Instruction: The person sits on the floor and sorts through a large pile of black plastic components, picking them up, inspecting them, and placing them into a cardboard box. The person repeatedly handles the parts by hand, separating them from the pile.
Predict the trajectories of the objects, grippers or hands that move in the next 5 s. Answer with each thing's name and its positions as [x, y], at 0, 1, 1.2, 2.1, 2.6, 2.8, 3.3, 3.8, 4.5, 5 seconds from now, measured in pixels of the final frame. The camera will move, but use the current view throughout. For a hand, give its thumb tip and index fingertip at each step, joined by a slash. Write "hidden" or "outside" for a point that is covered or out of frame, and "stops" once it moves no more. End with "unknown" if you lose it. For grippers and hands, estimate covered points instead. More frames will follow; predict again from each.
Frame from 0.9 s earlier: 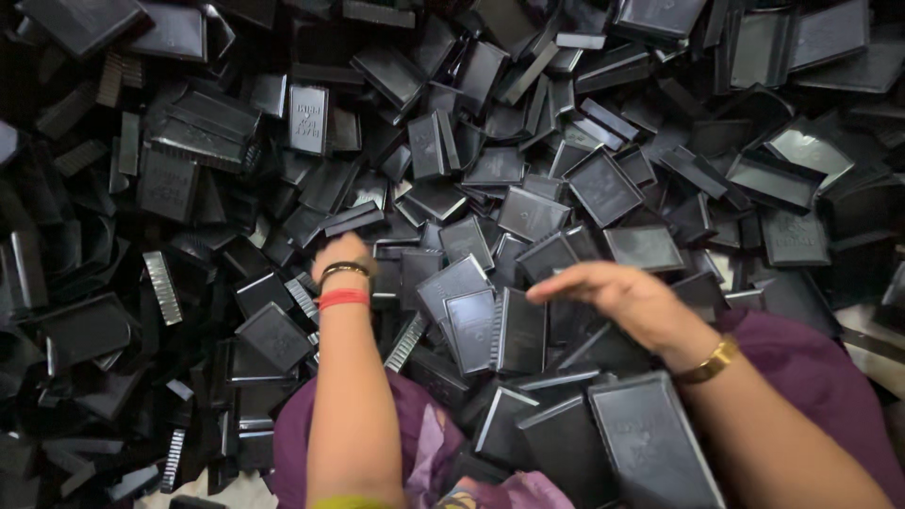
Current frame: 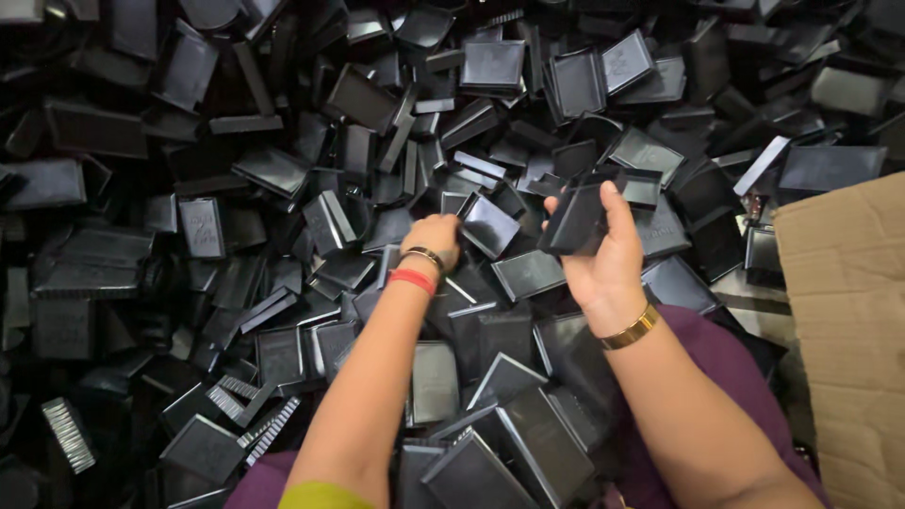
black plastic case half: [577, 219] [490, 238] [480, 248] [469, 322] [432, 474] stops
black plastic case lid: hidden [460, 232] [443, 245] hidden hidden hidden hidden hidden hidden hidden
black plastic case half: hidden hidden hidden hidden [283, 338] [280, 332] [472, 294] [474, 271] [456, 299] [456, 336]
left hand: [457, 242]/[460, 221] [484, 299]/[471, 273] [462, 277]/[440, 261] [445, 304]/[450, 300] [307, 343]/[296, 343] [305, 334]/[298, 335] [325, 272]/[318, 266] [323, 320]/[307, 294] [424, 284]/[421, 264] [427, 294]/[436, 310]
right hand: [608, 187]/[577, 190] [501, 246]/[491, 210] [475, 272]/[467, 220] [501, 264]/[474, 266] [463, 290]/[451, 290] [467, 290]/[453, 282] [492, 276]/[457, 242] [505, 242]/[462, 252] [466, 293]/[453, 247] [500, 281]/[465, 282]

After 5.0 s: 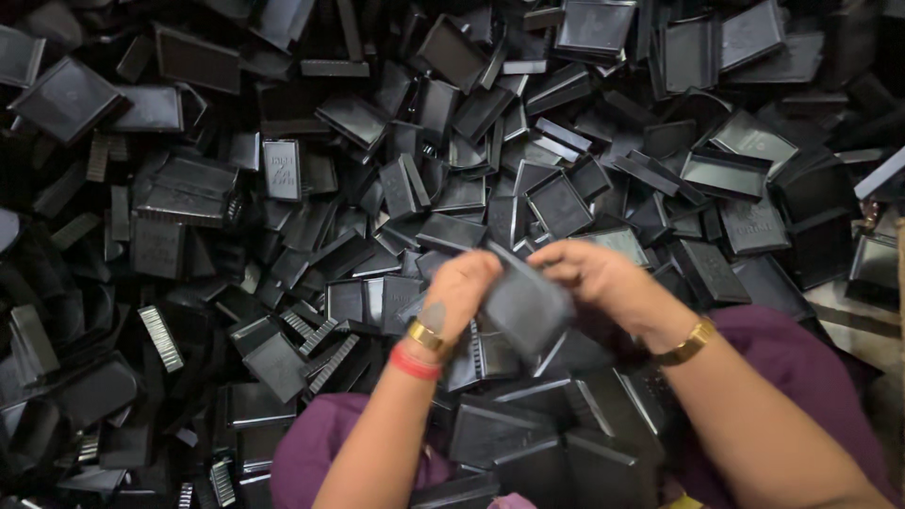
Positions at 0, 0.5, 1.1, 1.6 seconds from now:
black plastic case half: [527, 304] [495, 316] stops
black plastic case half: hidden [369, 229] [574, 239] [535, 272]
black plastic case lid: hidden hidden [392, 245] [469, 257]
left hand: [491, 261]/[495, 278] [360, 226]/[350, 217] [401, 260]/[377, 225] [481, 289]/[435, 211]
right hand: [577, 255]/[535, 253] [553, 260]/[531, 244] [603, 234]/[545, 222] [553, 290]/[529, 250]

